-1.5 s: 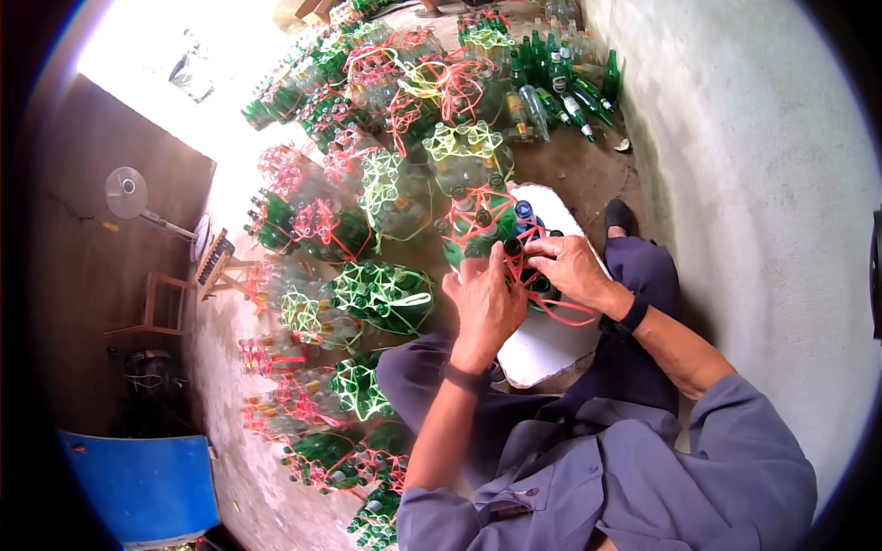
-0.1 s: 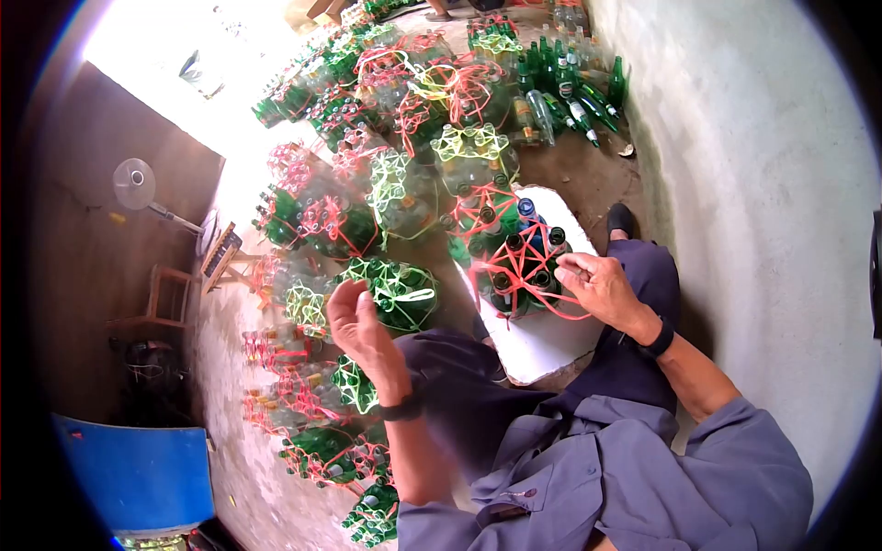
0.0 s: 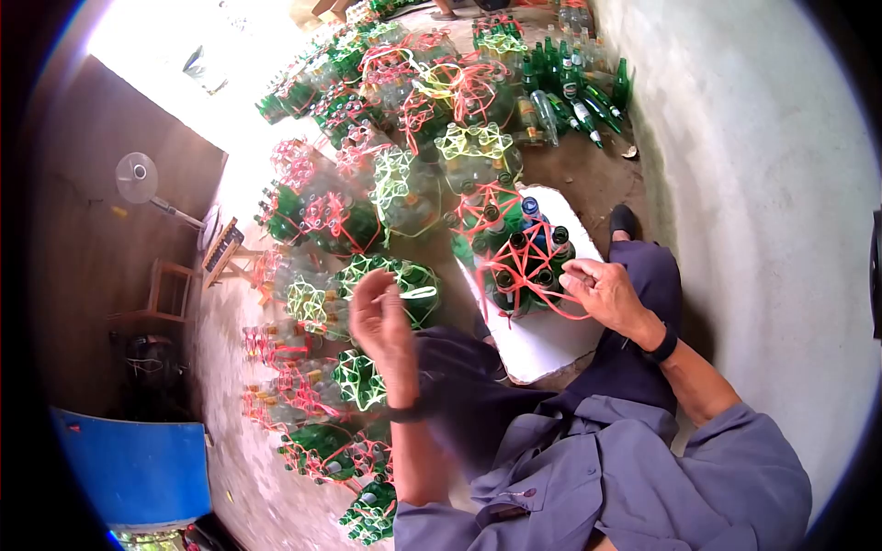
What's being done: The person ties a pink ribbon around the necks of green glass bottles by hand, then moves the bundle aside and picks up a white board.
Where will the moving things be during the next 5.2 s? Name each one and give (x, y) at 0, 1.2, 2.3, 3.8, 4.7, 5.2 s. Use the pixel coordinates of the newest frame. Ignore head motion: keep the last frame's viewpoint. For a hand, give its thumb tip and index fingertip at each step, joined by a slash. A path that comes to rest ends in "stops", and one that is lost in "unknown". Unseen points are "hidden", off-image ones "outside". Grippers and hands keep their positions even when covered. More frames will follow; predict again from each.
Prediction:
bundle of green glass bottles: (513, 252) (490, 262) (517, 250) (524, 239) (520, 243) (519, 245)
left hand: (393, 283)/(385, 268) (524, 276)/(525, 246) (528, 274)/(532, 241) (519, 275)/(521, 235) (522, 257)/(512, 211) (527, 265)/(517, 214)
right hand: (563, 279)/(567, 263) (549, 326)/(561, 335) (546, 314)/(562, 322) (649, 213)/(644, 219) (628, 239)/(630, 245) (627, 241)/(628, 244)

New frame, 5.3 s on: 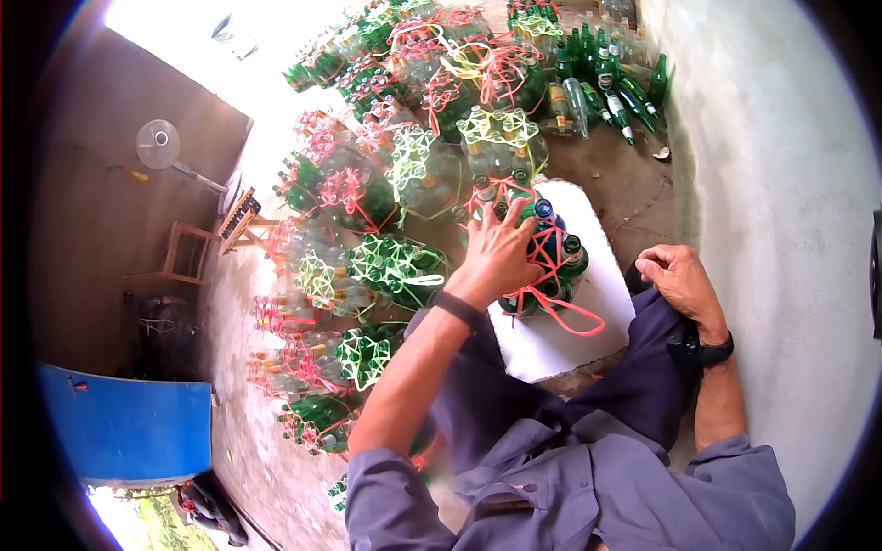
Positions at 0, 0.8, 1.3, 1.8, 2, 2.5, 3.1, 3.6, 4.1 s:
bundle of green glass bottles: (526, 248) (526, 248) (520, 243) (485, 247) (461, 246) (343, 292) (355, 440) (334, 449) (337, 447)
pink ribbon with looped end: (542, 273) (542, 273) (536, 270) (492, 271) (465, 272) (330, 321) (347, 458) (340, 470) (335, 472)
left hand: (534, 270)/(529, 217) (518, 257)/(527, 236) (510, 250)/(516, 238) (467, 248)/(469, 237) (436, 248)/(433, 237) (296, 304)/(282, 296) (318, 448)/(307, 437) (309, 462)/(296, 450) (314, 468)/(296, 439)
right hand: (641, 261)/(643, 263) (638, 262)/(642, 265) (633, 262)/(637, 263) (627, 265)/(632, 268) (620, 266)/(627, 270) (613, 270)/(616, 276) (614, 261)/(618, 266) (610, 261)/(618, 261) (601, 281)/(614, 276)

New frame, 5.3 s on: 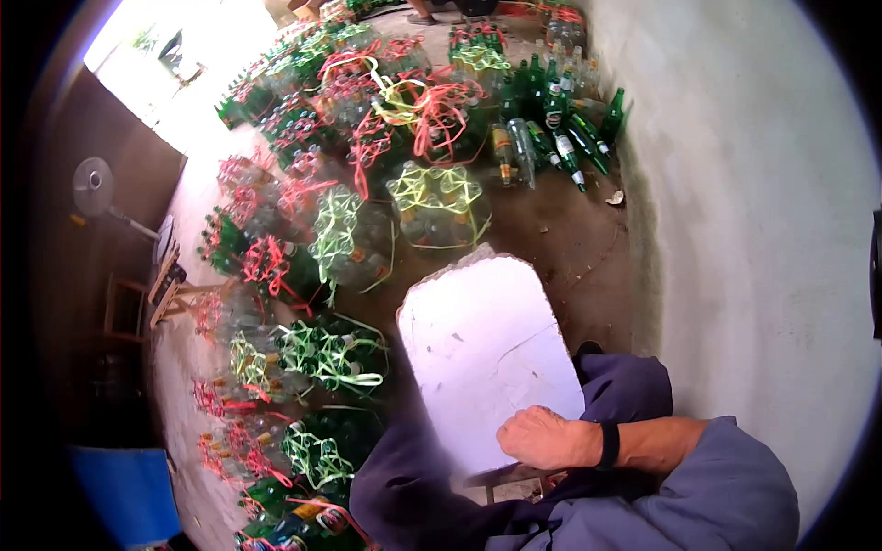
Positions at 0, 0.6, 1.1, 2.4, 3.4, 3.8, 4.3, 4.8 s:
bundle of green glass bottles: (296, 526) outside outside outside outside outside outside outside
pink ribbon with looped end: (324, 514) outside outside outside outside outside outside outside
left hand: outside/(275, 550) outside/(270, 544) outside/(275, 550) outside outside outside outside outside
right hand: (518, 448)/(520, 442) (514, 428)/(525, 416) (472, 453)/(478, 444) outside outside/(356, 530) outside/(354, 537) outside/(353, 547) outside

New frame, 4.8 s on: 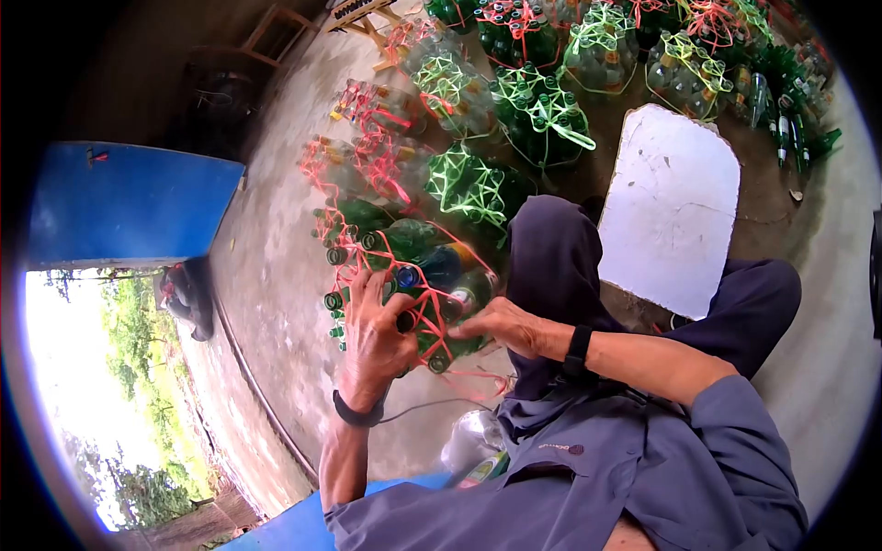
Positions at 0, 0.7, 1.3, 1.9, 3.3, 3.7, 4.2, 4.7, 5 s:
bundle of green glass bottles: (416, 292) (415, 367) (417, 389) (437, 390) (415, 395) stops
pink ribbon with looped end: (430, 310) (430, 394) (434, 413) (444, 399) (415, 401) (406, 408) stops
left hand: (402, 322)/(409, 295) (413, 406)/(410, 384) (425, 425)/(416, 410) (441, 402)/(432, 394) (399, 398)/(376, 398) (426, 324)/(415, 307) (523, 285)/(520, 258) (555, 333)/(559, 334) (554, 334)/(558, 333)
right hand: (456, 334)/(456, 332) (464, 397)/(483, 398) (453, 420)/(475, 409) (462, 422)/(458, 405) (478, 393)/(463, 380) (623, 320)/(583, 291) (642, 328)/(636, 313) (660, 317)/(663, 295) (682, 303)/(684, 281)

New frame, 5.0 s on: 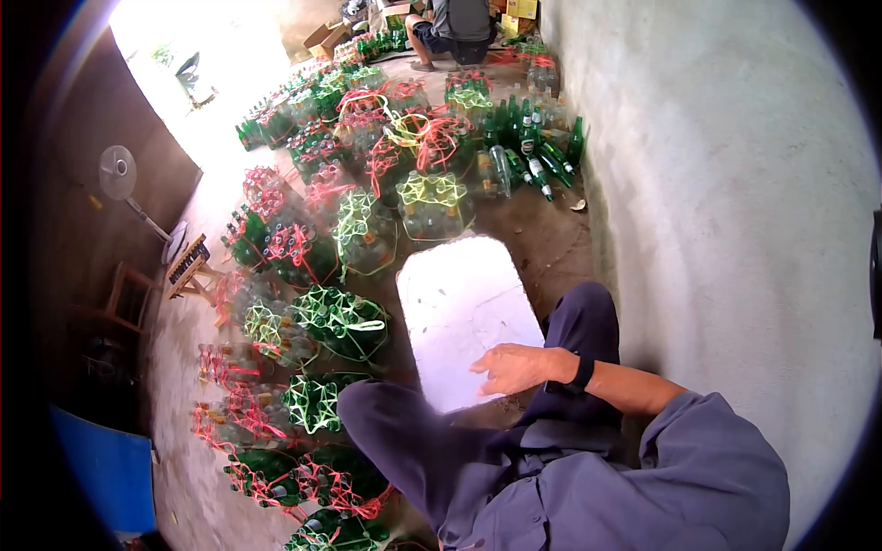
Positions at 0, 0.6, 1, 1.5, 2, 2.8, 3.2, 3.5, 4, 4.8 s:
left hand: (440, 472)/(445, 469) (440, 488)/(442, 484) (441, 498)/(441, 493) (421, 520)/(418, 513) (336, 430)/(334, 421) (419, 444)/(414, 426) (433, 505)/(408, 496) (445, 522)/(454, 527) (431, 490)/(428, 487) (430, 480)/(424, 473)
right hand: (481, 392)/(481, 374) (476, 408)/(472, 386) (471, 423)/(472, 407) (501, 322)/(501, 298) (564, 297)/(568, 276) (558, 303)/(555, 284) (553, 300)/(550, 281) (549, 297)/(549, 276) (557, 296)/(554, 276) (556, 293)/(556, 277)

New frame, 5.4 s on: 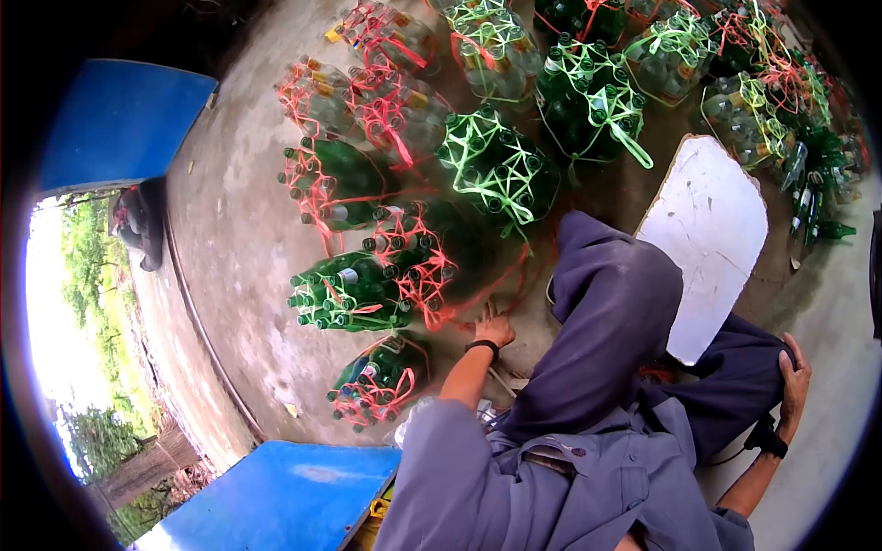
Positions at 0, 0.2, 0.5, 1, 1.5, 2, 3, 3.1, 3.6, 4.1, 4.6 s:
loose red ribbon strand: (502, 300) (506, 305) (504, 314) (515, 314) (525, 304) (533, 342) hidden hidden hidden hidden hidden
left hand: (508, 328)/(505, 313) (510, 334)/(504, 322) (510, 336)/(502, 329) (530, 334)/(517, 310) (539, 325)/(524, 301) (524, 326)/(511, 333) (496, 355)/(499, 345) (517, 356)/(522, 339) (787, 402)/(800, 399) (779, 328)/(786, 321) (795, 266)/(787, 269)
right hand: (783, 350)/(786, 333) (784, 349)/(786, 333) (784, 349)/(786, 332) (782, 351)/(786, 333) (782, 350)/(785, 333) (781, 357)/(789, 338) (783, 374)/(796, 351) (782, 376)/(796, 353) (780, 382)/(794, 360) (785, 366)/(795, 353) (789, 353)/(795, 342)

